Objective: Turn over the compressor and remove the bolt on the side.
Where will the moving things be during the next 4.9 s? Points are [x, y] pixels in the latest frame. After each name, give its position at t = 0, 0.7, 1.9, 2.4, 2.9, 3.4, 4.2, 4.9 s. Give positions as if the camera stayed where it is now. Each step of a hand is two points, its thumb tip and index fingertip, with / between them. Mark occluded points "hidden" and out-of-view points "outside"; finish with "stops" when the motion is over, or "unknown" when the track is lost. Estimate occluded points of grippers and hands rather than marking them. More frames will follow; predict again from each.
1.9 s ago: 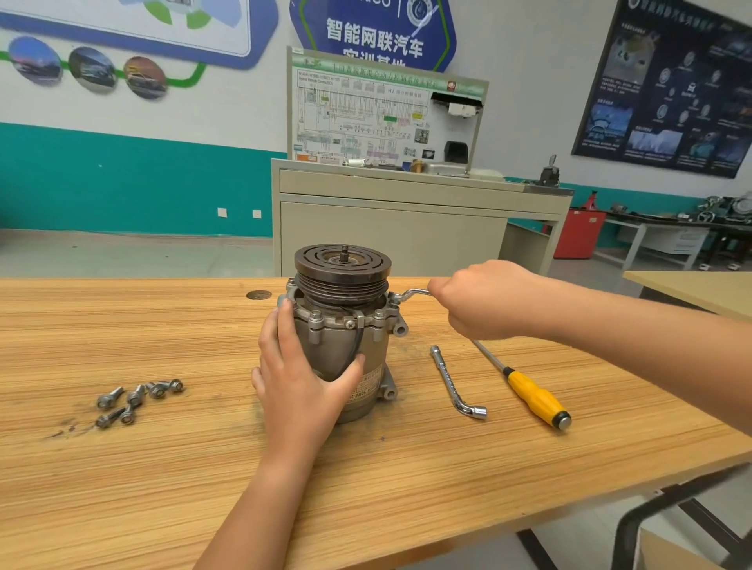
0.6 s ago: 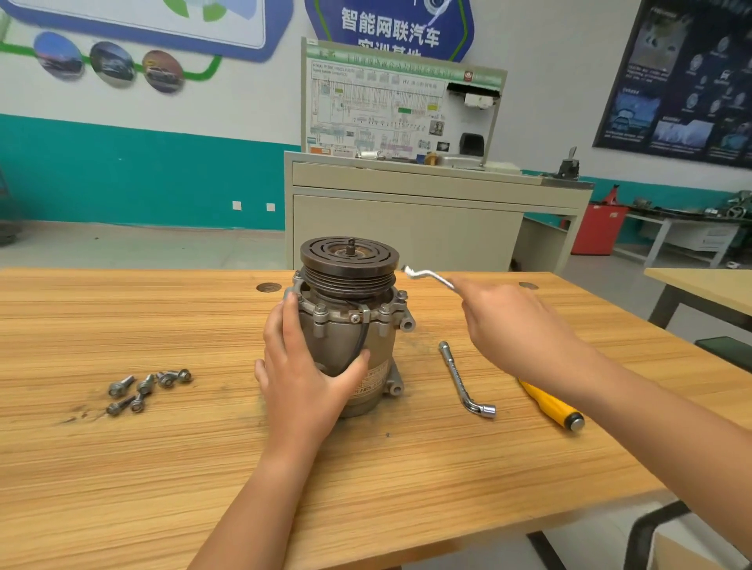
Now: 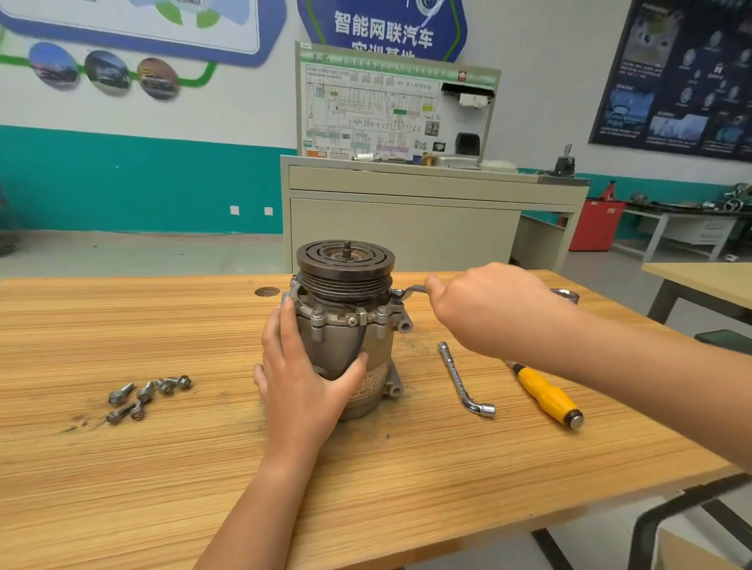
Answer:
silver offset ring wrench: [479, 294] [406, 266] [461, 279] [451, 250] [475, 302] [464, 273] [471, 305] [401, 267]
right hand: [461, 295]/[437, 279] [416, 265]/[398, 260] [457, 276]/[452, 276] [435, 244]/[427, 223] [462, 298]/[428, 272] [450, 271]/[427, 266] [453, 303]/[438, 302] [408, 265]/[388, 260]

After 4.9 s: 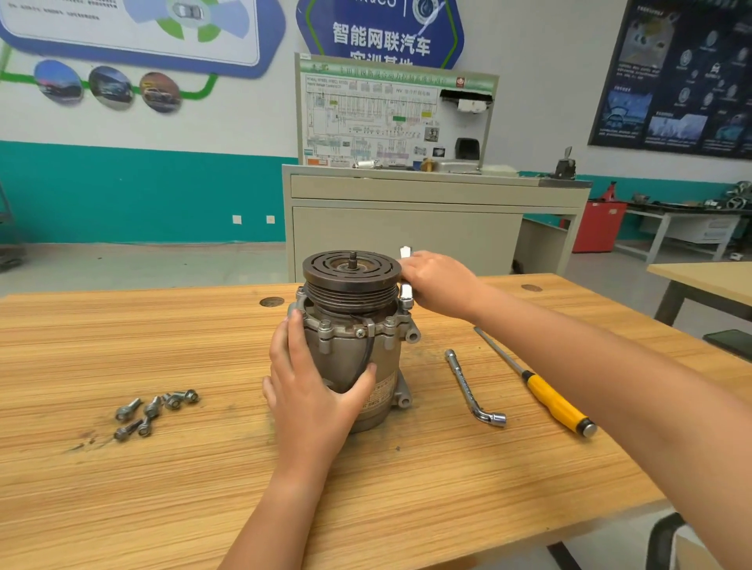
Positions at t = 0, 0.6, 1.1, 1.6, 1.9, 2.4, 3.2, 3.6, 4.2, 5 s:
silver offset ring wrench: [407, 276] [483, 312] [452, 277] [480, 261] [485, 313] [478, 281] [464, 362] [449, 358] [506, 348] [422, 283]
left hand: [374, 366]/[295, 305] [373, 365]/[295, 303] [375, 365]/[295, 304] [374, 367]/[294, 305] [375, 367]/[295, 305] [374, 366]/[295, 305] [366, 384]/[288, 305] [373, 383]/[294, 306] [391, 382]/[303, 314] [329, 366]/[291, 331]
right hand: [414, 274]/[393, 269] [461, 309]/[446, 310] [449, 284]/[440, 280] [481, 265]/[459, 239] [465, 306]/[434, 290] [453, 282]/[453, 288] [451, 339]/[444, 341] [438, 375]/[427, 389] [499, 348]/[454, 292] [429, 274]/[414, 263]

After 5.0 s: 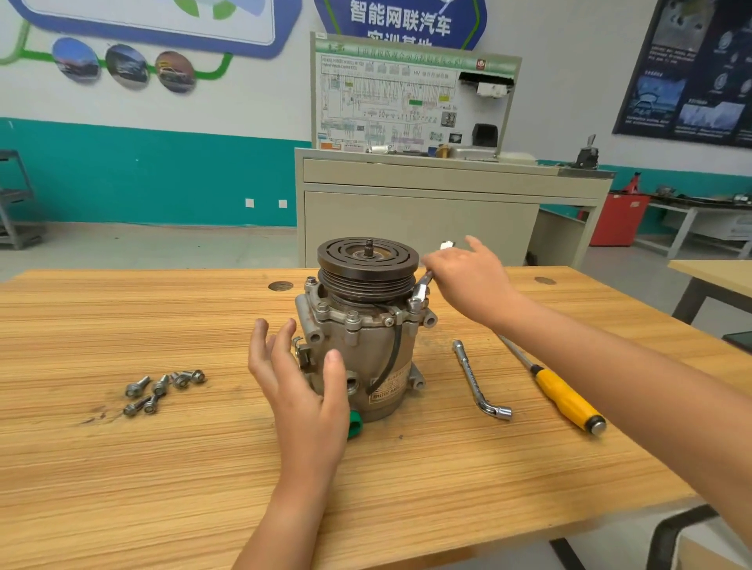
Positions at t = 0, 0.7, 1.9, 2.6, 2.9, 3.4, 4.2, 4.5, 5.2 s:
silver offset ring wrench: [431, 271] [507, 327] [502, 248] [505, 329] [508, 300] [509, 261] [500, 294] [498, 273] [504, 302]
left hand: [333, 353]/[297, 316] [363, 360]/[325, 311] [349, 355]/[321, 308] [357, 360]/[321, 314] [359, 358]/[323, 312] [359, 358]/[321, 313] [358, 362]/[315, 310] stops
right hand: [439, 263]/[424, 251] [511, 319]/[451, 271] [477, 263]/[478, 221] [494, 321]/[457, 279] [483, 295]/[469, 280] [492, 264]/[484, 247] [476, 301]/[469, 298] [482, 273]/[476, 274] [490, 297]/[465, 278]

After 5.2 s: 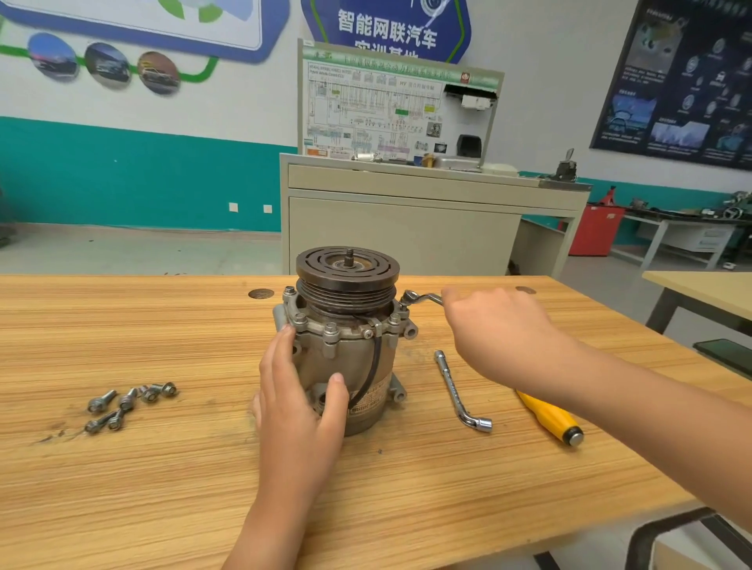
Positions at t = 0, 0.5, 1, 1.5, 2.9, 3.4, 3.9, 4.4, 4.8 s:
silver offset ring wrench: [484, 313] [472, 285] [469, 257] [478, 305] [475, 302] [390, 265] [480, 299] [466, 285] [399, 272]
left hand: [337, 375]/[292, 320] [337, 370]/[295, 319] [339, 378]/[286, 315] [340, 381]/[291, 320] [337, 374]/[281, 317] [334, 374]/[268, 314] [336, 372]/[282, 316] [338, 373]/[284, 316] [335, 372]/[275, 318]
right hand: [470, 308]/[446, 289] [457, 285]/[453, 290] [448, 251]/[452, 255] [460, 303]/[447, 300] [451, 298]/[446, 298] [401, 271]/[371, 259] [470, 295]/[459, 297] [440, 300]/[452, 294] [400, 273]/[376, 264]

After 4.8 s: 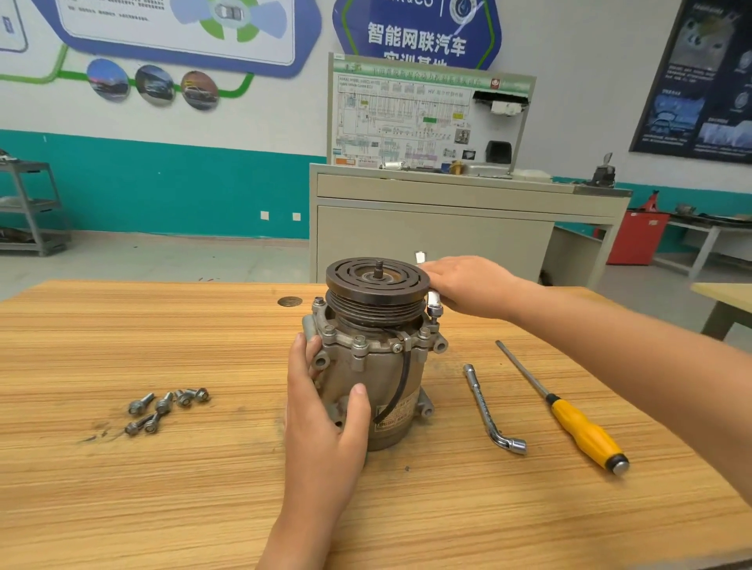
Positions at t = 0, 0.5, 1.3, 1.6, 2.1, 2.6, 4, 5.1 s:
silver offset ring wrench: [428, 283] [513, 311] [496, 363] [524, 320] [529, 314] [528, 318] [505, 302] [486, 333]
left hand: [363, 386]/[306, 331] [360, 385]/[304, 328] [363, 390]/[309, 330] [364, 392]/[313, 330] [363, 392]/[309, 330] [364, 393]/[314, 331] [364, 395]/[323, 331] [424, 284]/[425, 253]
right hand: [429, 285]/[405, 275] [490, 308]/[487, 312] [478, 360]/[471, 357] [483, 309]/[479, 311] [470, 303]/[471, 300] [495, 308]/[469, 276] [503, 297]/[453, 274] [475, 308]/[471, 318]

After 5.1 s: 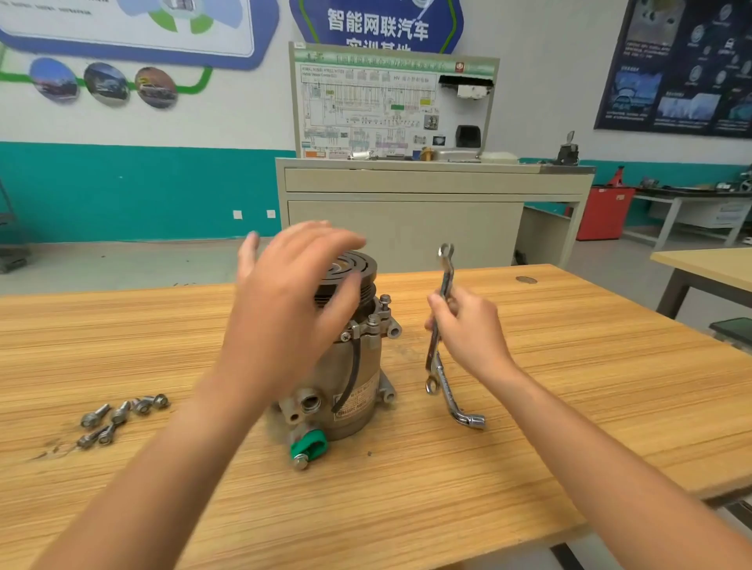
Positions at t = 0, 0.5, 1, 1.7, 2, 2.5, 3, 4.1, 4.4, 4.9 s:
silver offset ring wrench: [441, 315] [436, 372] [441, 373] [467, 305] [475, 292] [384, 258] [468, 285] [422, 262] [398, 267] [461, 299]
left hand: [356, 270]/[360, 239] [386, 288]/[399, 289] [391, 300]/[392, 299] [258, 302]/[237, 266] [253, 330]/[256, 308] [260, 335]/[242, 302] [267, 337]/[245, 304] stops
right hand: [429, 291]/[426, 301] [432, 349]/[431, 369] [437, 349]/[433, 366] [450, 298]/[415, 278] [430, 293]/[409, 270] [393, 264]/[374, 250] [454, 283]/[420, 259] [425, 269]/[408, 262] [396, 261]/[371, 249] [445, 295]/[427, 290]

